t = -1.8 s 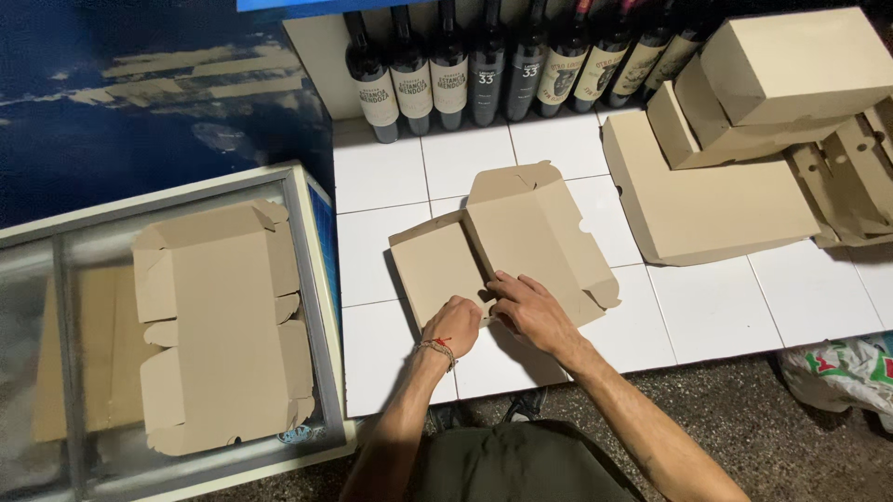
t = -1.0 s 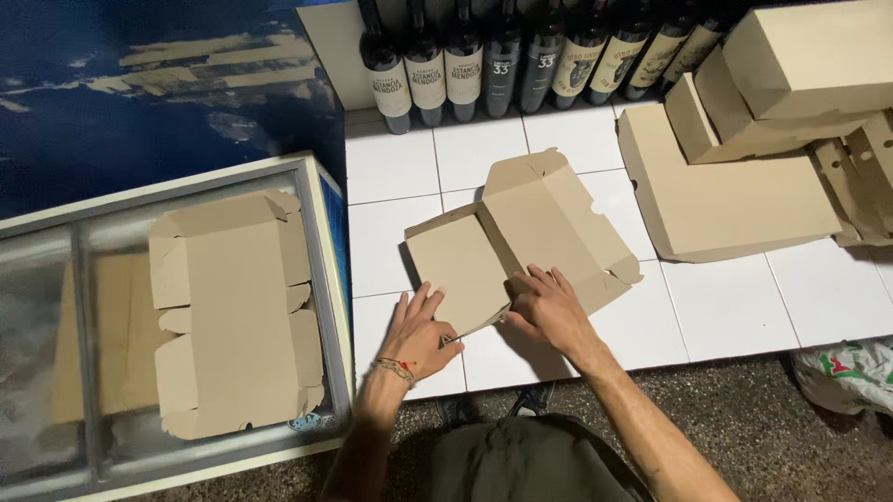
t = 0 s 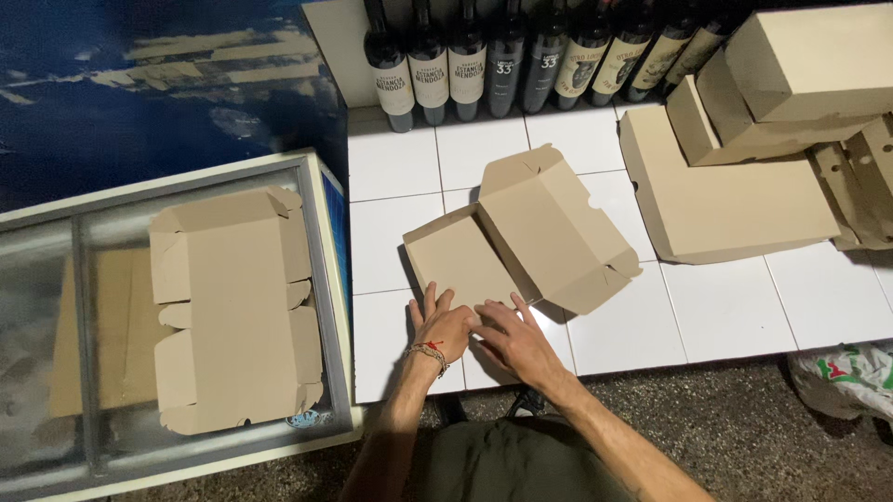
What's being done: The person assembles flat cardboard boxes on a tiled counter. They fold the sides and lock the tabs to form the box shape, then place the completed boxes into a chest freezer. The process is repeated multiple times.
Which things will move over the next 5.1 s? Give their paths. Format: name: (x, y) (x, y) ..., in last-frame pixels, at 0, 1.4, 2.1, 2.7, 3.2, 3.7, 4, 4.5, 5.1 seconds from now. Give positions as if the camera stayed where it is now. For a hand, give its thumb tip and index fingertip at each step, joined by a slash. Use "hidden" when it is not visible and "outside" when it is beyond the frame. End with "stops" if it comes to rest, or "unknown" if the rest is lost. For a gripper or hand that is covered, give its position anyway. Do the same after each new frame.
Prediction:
brown cardboard clamshell box: (513, 245) (504, 250) (499, 251) (497, 247) (498, 250) (496, 249) (492, 258) (480, 243) (474, 240)
left hand: (471, 322)/(473, 324) (465, 323)/(469, 329) (473, 326)/(466, 335) (475, 325)/(473, 326) (468, 327)/(467, 322) (462, 314)/(466, 313) (424, 289)/(416, 262) (464, 338)/(476, 326) (498, 327)/(489, 322)
right hand: (483, 346)/(476, 331) (481, 351)/(471, 350) (471, 357)/(464, 354) (473, 363)/(474, 357) (472, 362)/(466, 355) (483, 367)/(483, 360) (506, 367)/(514, 361) (571, 302)/(574, 279) (505, 347)/(512, 338)

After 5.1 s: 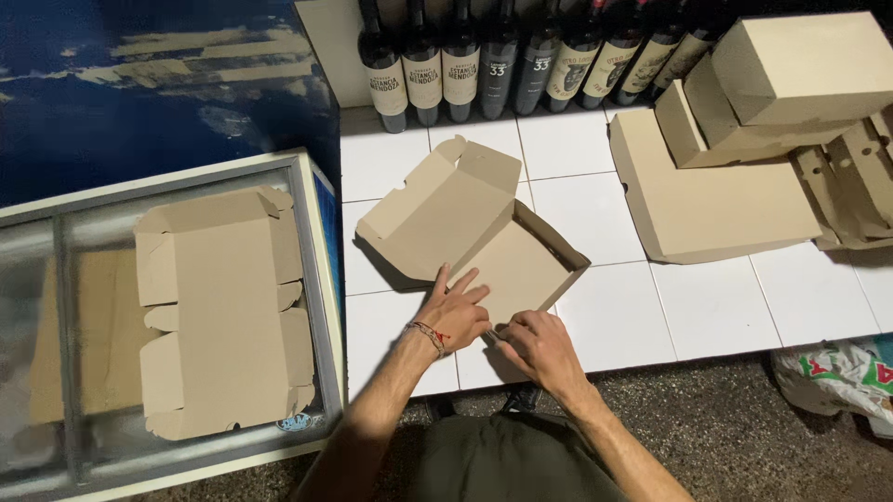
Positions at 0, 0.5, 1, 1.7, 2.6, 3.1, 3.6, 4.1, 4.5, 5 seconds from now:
brown cardboard clamshell box: (469, 240) (463, 243) (455, 244) (452, 263) (440, 272) stops
left hand: (493, 327)/(484, 322) (497, 316)/(483, 313) (459, 295)/(453, 294) (486, 313)/(471, 305) (511, 301)/(505, 315) (507, 312)/(508, 317) (493, 306)/(494, 310) (492, 314)/(497, 308) (502, 306)/(503, 306) (492, 308)/(492, 305)
right hand: (500, 347)/(507, 338) (498, 349)/(498, 343) (535, 337)/(536, 327) (496, 333)/(493, 322) (492, 328)/(496, 331) (491, 327)/(497, 334) (479, 332)/(483, 341) (475, 337)/(478, 344) (493, 314)/(480, 332) (499, 305)/(484, 331)

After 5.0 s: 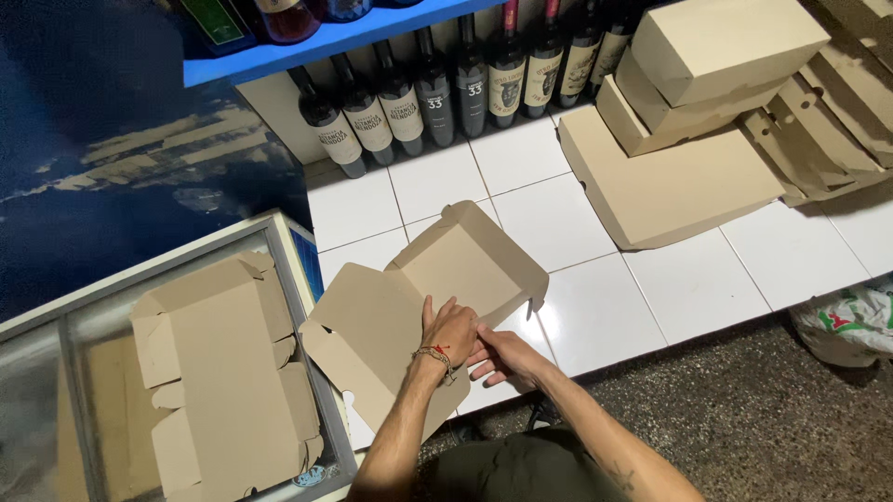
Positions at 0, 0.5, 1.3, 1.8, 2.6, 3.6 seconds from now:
brown cardboard clamshell box: (419, 303) (416, 305) (406, 322) (407, 321) (299, 377) (224, 398)
left hand: (473, 328)/(475, 325) (479, 326)/(483, 324) (470, 342)/(474, 342) (357, 402)/(327, 400) (276, 480)/(273, 483) (272, 468)/(274, 472)
right hand: (476, 325)/(468, 353) (473, 335)/(468, 356) (471, 338)/(472, 350) (506, 332)/(494, 343) (419, 328)/(432, 334) (346, 361)/(347, 367)

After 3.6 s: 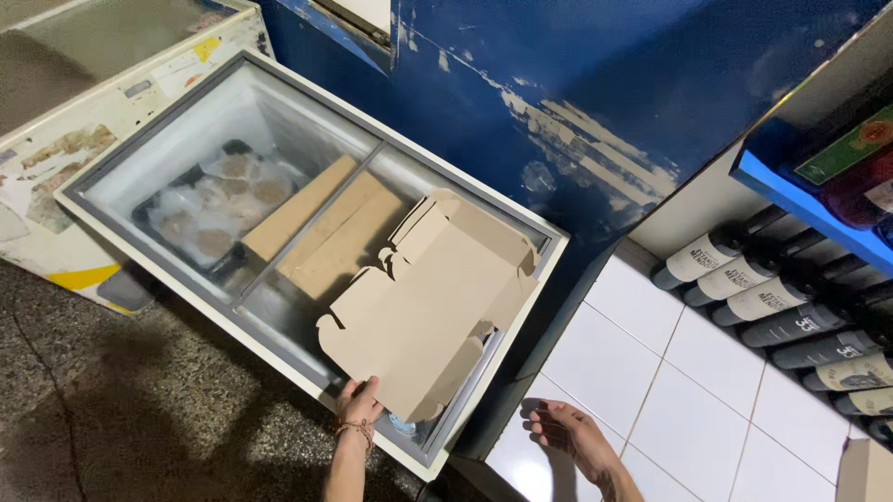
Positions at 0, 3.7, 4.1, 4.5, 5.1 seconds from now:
left hand: (375, 378)/(368, 380) outside outside outside outside
right hand: (549, 404)/(538, 405) outside outside outside outside

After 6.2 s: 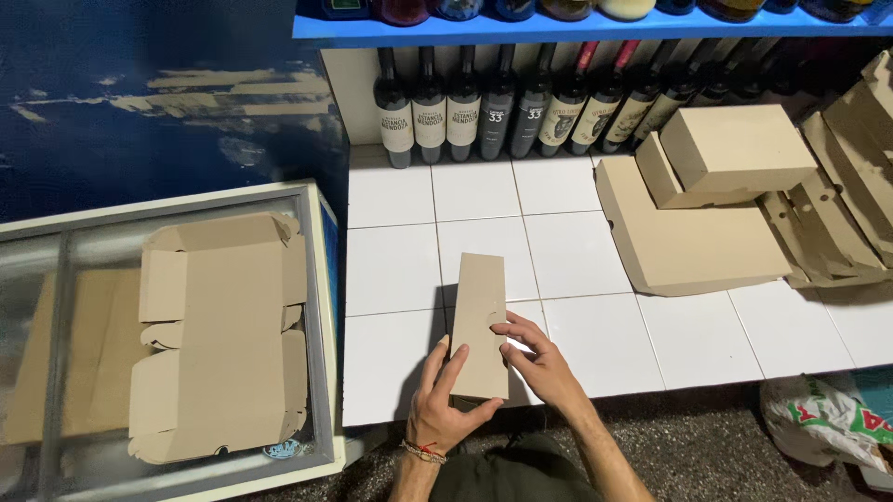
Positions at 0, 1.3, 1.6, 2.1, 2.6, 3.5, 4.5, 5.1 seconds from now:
brown cardboard clamshell box: (480, 326) (491, 328) (492, 310) (493, 310) (519, 308) (534, 300) stops
left hand: (500, 398)/(466, 350) (416, 375)/(395, 343) (418, 324)/(406, 298) (392, 293)/(394, 294) (418, 337)/(409, 319) (471, 370)/(470, 369) (474, 369)/(473, 366) (467, 365)/(469, 369)
right hand: (504, 346)/(493, 330) (572, 340)/(571, 344) (541, 295)/(575, 260) (535, 294)/(530, 279) (492, 321)/(498, 300) (487, 361)/(486, 360) (491, 358)/(480, 347) (486, 357)/(474, 353)

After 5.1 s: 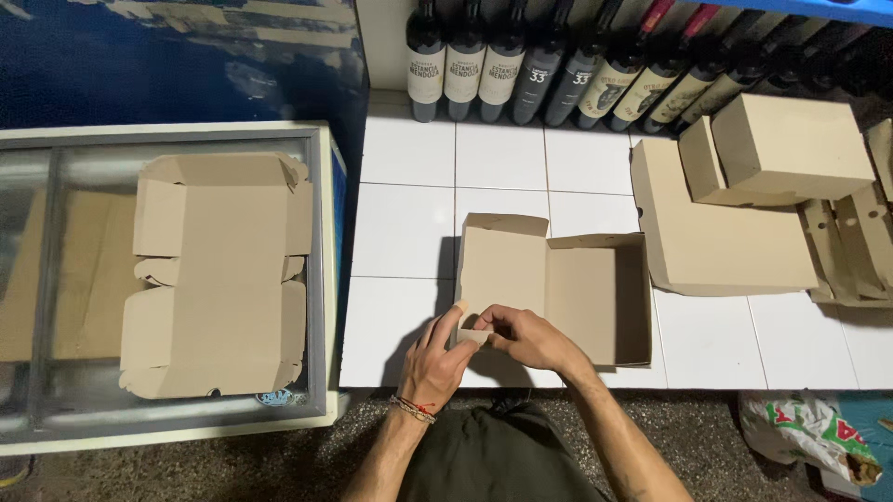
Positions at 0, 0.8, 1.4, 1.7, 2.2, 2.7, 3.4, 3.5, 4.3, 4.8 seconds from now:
brown cardboard clamshell box: (551, 293) (541, 295) (539, 297) (549, 291) (564, 299) (566, 295) (565, 298) (562, 303) (532, 286) (513, 282)
left hand: (470, 344)/(472, 348) (455, 332)/(445, 334) (447, 265)/(431, 231) (453, 259)/(459, 250) (476, 270)/(479, 266) (473, 269)/(476, 269) (459, 289)/(471, 258) (450, 283)/(458, 250) (467, 246)/(453, 228) (604, 342)/(603, 324)
right hand: (491, 337)/(479, 331) (502, 349)/(509, 352) (517, 384)/(503, 377) (501, 360)/(501, 355) (477, 269)/(483, 269) (478, 273)/(483, 280) (485, 280)/(480, 270) (497, 282)/(490, 274) (647, 328)/(647, 320) (627, 314)/(624, 320)

